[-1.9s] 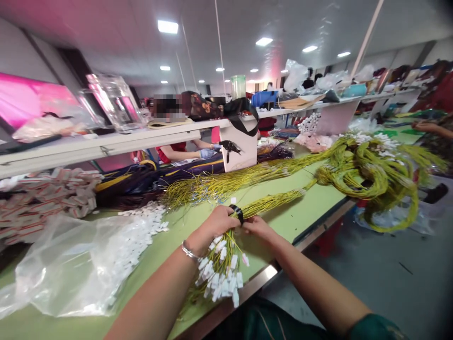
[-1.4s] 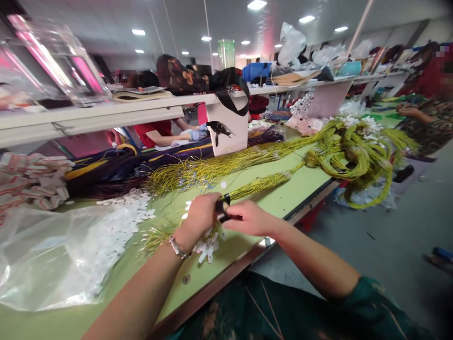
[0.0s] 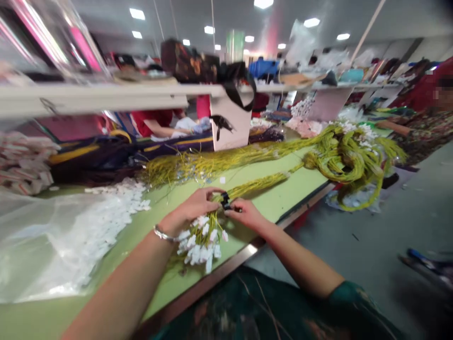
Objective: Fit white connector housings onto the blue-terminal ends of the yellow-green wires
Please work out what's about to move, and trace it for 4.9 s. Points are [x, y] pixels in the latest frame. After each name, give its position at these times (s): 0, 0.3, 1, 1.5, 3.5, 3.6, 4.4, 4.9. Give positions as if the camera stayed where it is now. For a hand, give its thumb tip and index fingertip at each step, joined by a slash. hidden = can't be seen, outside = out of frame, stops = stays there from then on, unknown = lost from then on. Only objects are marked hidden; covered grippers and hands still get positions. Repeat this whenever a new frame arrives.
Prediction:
yellow-green wire bundle with white connectors: [226, 197] [223, 198] [225, 196] [228, 197] [317, 144] [351, 141] [345, 144] [343, 145]
black tape strip: [226, 201] [225, 200] [222, 197] [227, 200] [329, 142] [368, 142] hidden hidden
right hand: [224, 214]/[233, 217] [222, 206]/[228, 211] [225, 199]/[233, 209] [226, 208]/[223, 210] [330, 153]/[323, 154] [361, 153]/[354, 151] unknown

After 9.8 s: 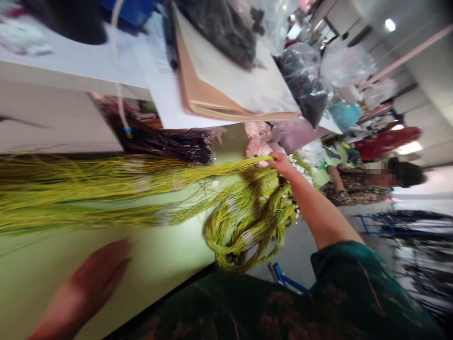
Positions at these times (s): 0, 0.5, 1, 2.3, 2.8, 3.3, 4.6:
yellow-green wire bundle with blue terminals: [127, 217] [141, 218] [124, 223] [95, 265] [74, 306] [51, 319] [47, 324]
large bunch of yellow-green wires: [138, 179] [148, 190] [140, 180] [75, 186] stops
right hand: [264, 162]/[266, 165] [272, 182]/[273, 182] [246, 145]/[248, 139] [43, 246]/[7, 221] [16, 212]/outside outside outside

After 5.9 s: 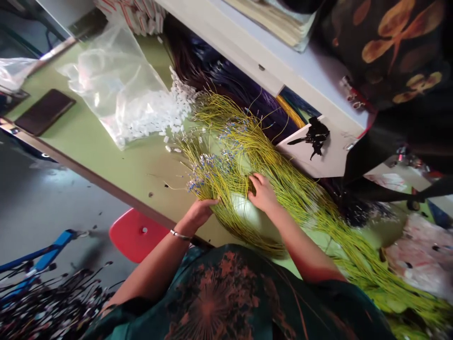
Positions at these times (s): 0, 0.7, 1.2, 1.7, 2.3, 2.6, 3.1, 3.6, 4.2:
yellow-green wire bundle with blue terminals: [228, 217] [218, 213] [226, 212] [230, 209] [229, 209] [229, 207] stops
left hand: [219, 201]/[221, 196] [205, 201]/[211, 198] [223, 199]/[225, 195] [238, 196]/[233, 189] [230, 192]/[234, 192] [229, 189]/[234, 184] [226, 191]/[233, 186] [224, 195]/[230, 191] [221, 187]/[223, 197]
right hand: [249, 191]/[248, 177] [246, 167]/[249, 155] [241, 202]/[243, 204] [234, 212]/[235, 207] [258, 165]/[257, 163] [252, 168]/[250, 168] [255, 165]/[254, 169] unknown

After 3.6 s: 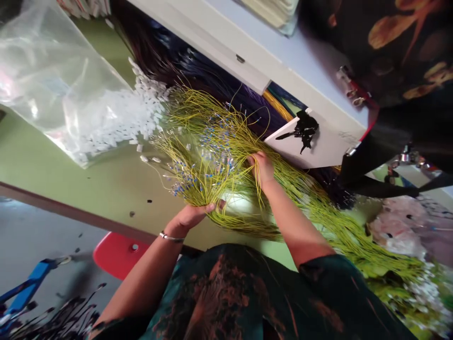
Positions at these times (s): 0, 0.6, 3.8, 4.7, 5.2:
yellow-green wire bundle with blue terminals: [221, 217] [219, 217] [229, 223] [227, 225] [229, 222]
left hand: [215, 205]/[222, 199] [211, 197]/[215, 207] [208, 220]/[208, 215] [231, 217]/[229, 204] [226, 209]/[224, 199]

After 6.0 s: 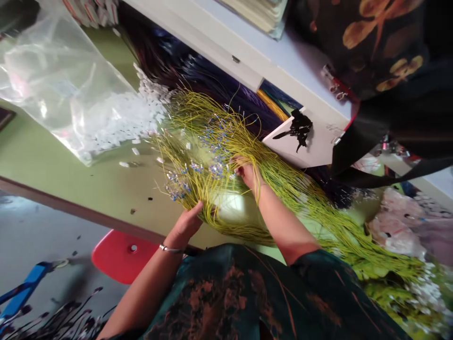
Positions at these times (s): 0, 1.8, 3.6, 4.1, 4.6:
left hand: [202, 201]/[207, 196] [212, 203]/[219, 196] [203, 209]/[210, 211] [207, 204]/[217, 195] [213, 205]/[215, 207]
right hand: [235, 161]/[233, 158] [229, 201]/[227, 204] [239, 166]/[237, 160] [220, 214]/[219, 213] [246, 178]/[245, 171]

